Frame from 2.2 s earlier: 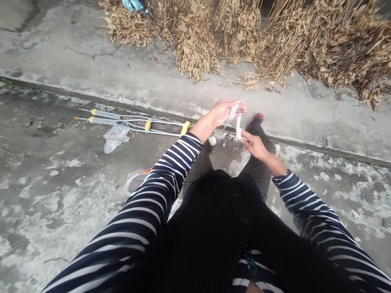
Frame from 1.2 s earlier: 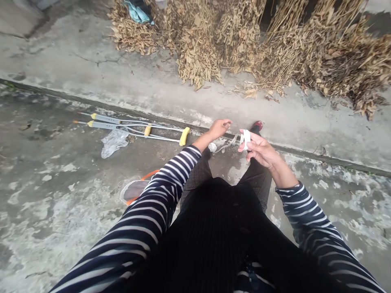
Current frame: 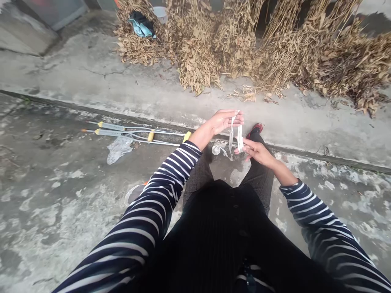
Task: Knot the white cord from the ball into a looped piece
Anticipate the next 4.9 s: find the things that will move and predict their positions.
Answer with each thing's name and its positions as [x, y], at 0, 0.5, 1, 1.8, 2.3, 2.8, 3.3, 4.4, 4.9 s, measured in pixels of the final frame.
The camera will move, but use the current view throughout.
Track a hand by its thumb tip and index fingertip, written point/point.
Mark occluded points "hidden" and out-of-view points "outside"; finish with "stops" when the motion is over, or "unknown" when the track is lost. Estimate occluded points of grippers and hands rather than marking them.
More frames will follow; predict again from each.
white cord: [239, 137] [253, 129] [249, 129] [258, 119] [246, 131] [235, 135] [245, 134] [251, 146] [259, 144]
left hand: [238, 112]/[242, 114] [230, 134]/[232, 134] [247, 135]/[249, 133] [246, 140]/[248, 144] [242, 146]/[245, 153] [242, 124]/[243, 136] [228, 136]/[226, 139] [229, 140]/[232, 141] [240, 132]/[244, 132]
right hand: [240, 149]/[234, 136] [253, 136]/[246, 121] [248, 135]/[242, 119] [256, 123]/[257, 106] [249, 130]/[246, 120] [243, 146]/[242, 139] [261, 141]/[258, 136] [254, 153]/[243, 148] [261, 150]/[248, 142]

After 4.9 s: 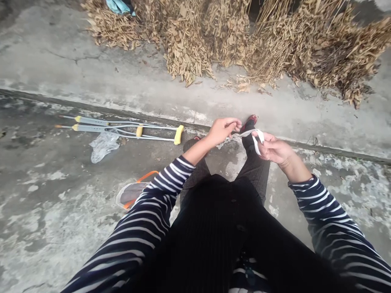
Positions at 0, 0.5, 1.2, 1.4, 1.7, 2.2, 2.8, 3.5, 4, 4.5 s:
white cord: [257, 138] [255, 132] [254, 124] [249, 114] [244, 97] [230, 122] [236, 138] [238, 128] [232, 125] [231, 125]
left hand: [236, 126]/[241, 126] [243, 146]/[244, 139] [234, 136]/[240, 137] [237, 140]/[240, 143] [237, 137]/[239, 141] [224, 119]/[230, 125] [224, 113]/[222, 119] [239, 131]/[238, 134] [236, 125]/[234, 131] [237, 121]/[233, 130]
right hand: [259, 144]/[246, 135] [256, 137]/[246, 127] [256, 131]/[245, 117] [247, 121]/[240, 105] [241, 105]/[235, 86] [238, 128]/[233, 120] [237, 148]/[228, 141] [235, 136]/[229, 124] [229, 133]/[227, 119] [229, 130]/[227, 118]

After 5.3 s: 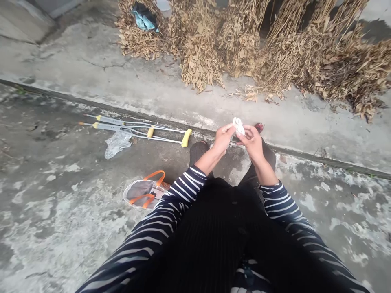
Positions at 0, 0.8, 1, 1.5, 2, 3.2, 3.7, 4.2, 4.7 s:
white cord: [238, 126] [255, 122] [265, 118] [263, 110] [282, 59] [276, 88] [245, 125] [245, 136] [252, 127]
left hand: [240, 124]/[242, 125] [247, 139]/[248, 137] [241, 142]/[241, 147] [259, 125]/[259, 121] [270, 77]/[263, 89] [242, 138]/[243, 140] [247, 92]/[249, 96] [231, 127]/[231, 129] [248, 142]/[256, 133]
right hand: [237, 132]/[242, 127] [253, 123]/[252, 128] [262, 118]/[260, 125] [260, 116]/[256, 117] [275, 62]/[266, 74] [283, 85]/[280, 87] [251, 132]/[248, 135] [250, 141]/[250, 129] [255, 127]/[252, 125]

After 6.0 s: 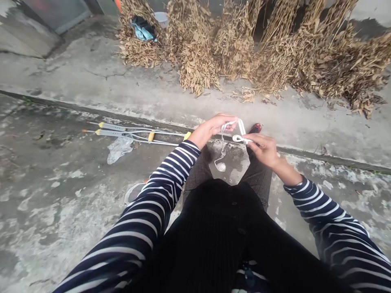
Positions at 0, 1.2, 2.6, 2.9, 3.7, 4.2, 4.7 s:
white cord: [239, 137] [262, 123] [257, 128] [253, 136] [243, 144] [244, 139] [244, 139]
left hand: [238, 122]/[237, 125] [227, 144]/[231, 146] [245, 148]/[246, 152] [245, 154]/[245, 161] [233, 133]/[231, 133] [249, 146]/[246, 145] [247, 138]/[243, 144]
right hand: [247, 141]/[242, 137] [260, 128]/[260, 124] [262, 129]/[258, 126] [260, 136]/[254, 132] [245, 146]/[243, 143] [244, 141]/[244, 137] [245, 143]/[242, 137]

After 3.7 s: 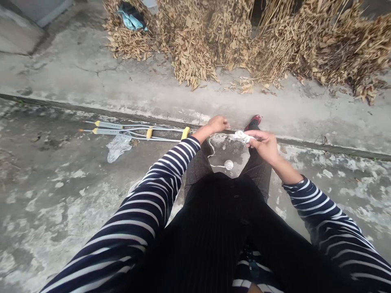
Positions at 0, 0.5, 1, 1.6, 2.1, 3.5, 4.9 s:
white cord: [243, 137] [243, 131] [242, 131] [251, 125] [245, 134] [248, 129] [255, 115]
left hand: [232, 126]/[229, 126] [248, 138]/[245, 138] [246, 130]/[242, 136] [248, 137]/[246, 139] [250, 143]/[247, 146] [250, 141]/[248, 142] [231, 146]/[235, 147]
right hand: [244, 139]/[242, 135] [243, 133]/[243, 129] [244, 135]/[241, 129] [251, 126]/[251, 124] [250, 131]/[246, 129] [248, 131]/[248, 128] [255, 113]/[257, 112]

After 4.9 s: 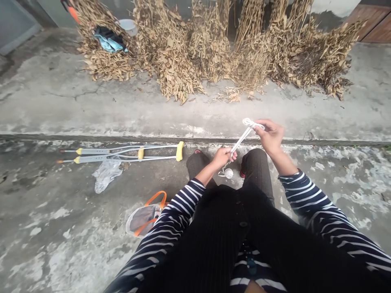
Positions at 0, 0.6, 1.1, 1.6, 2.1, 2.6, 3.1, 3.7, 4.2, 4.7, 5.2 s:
white cord: [250, 125] [247, 139] [246, 149] [246, 141] [244, 137] [249, 130] [258, 123] [245, 142] [245, 152] [253, 136] [252, 136]
left hand: [231, 156]/[236, 157] [249, 135]/[249, 139] [239, 130]/[235, 133] [251, 149]/[248, 144] [242, 154]/[245, 157] [241, 138]/[243, 141] [238, 149]/[242, 148] [243, 149]/[247, 151] [244, 132]/[242, 137] [247, 144]/[249, 134] [253, 142]/[252, 145]
right hand: [252, 124]/[253, 123] [251, 143]/[247, 143] [253, 152]/[248, 146] [249, 146]/[245, 138] [250, 136]/[245, 134] [254, 132]/[251, 130] [259, 126]/[261, 125] [252, 141]/[247, 140] [250, 157]/[247, 148] [257, 142]/[255, 133] [255, 139]/[253, 133]

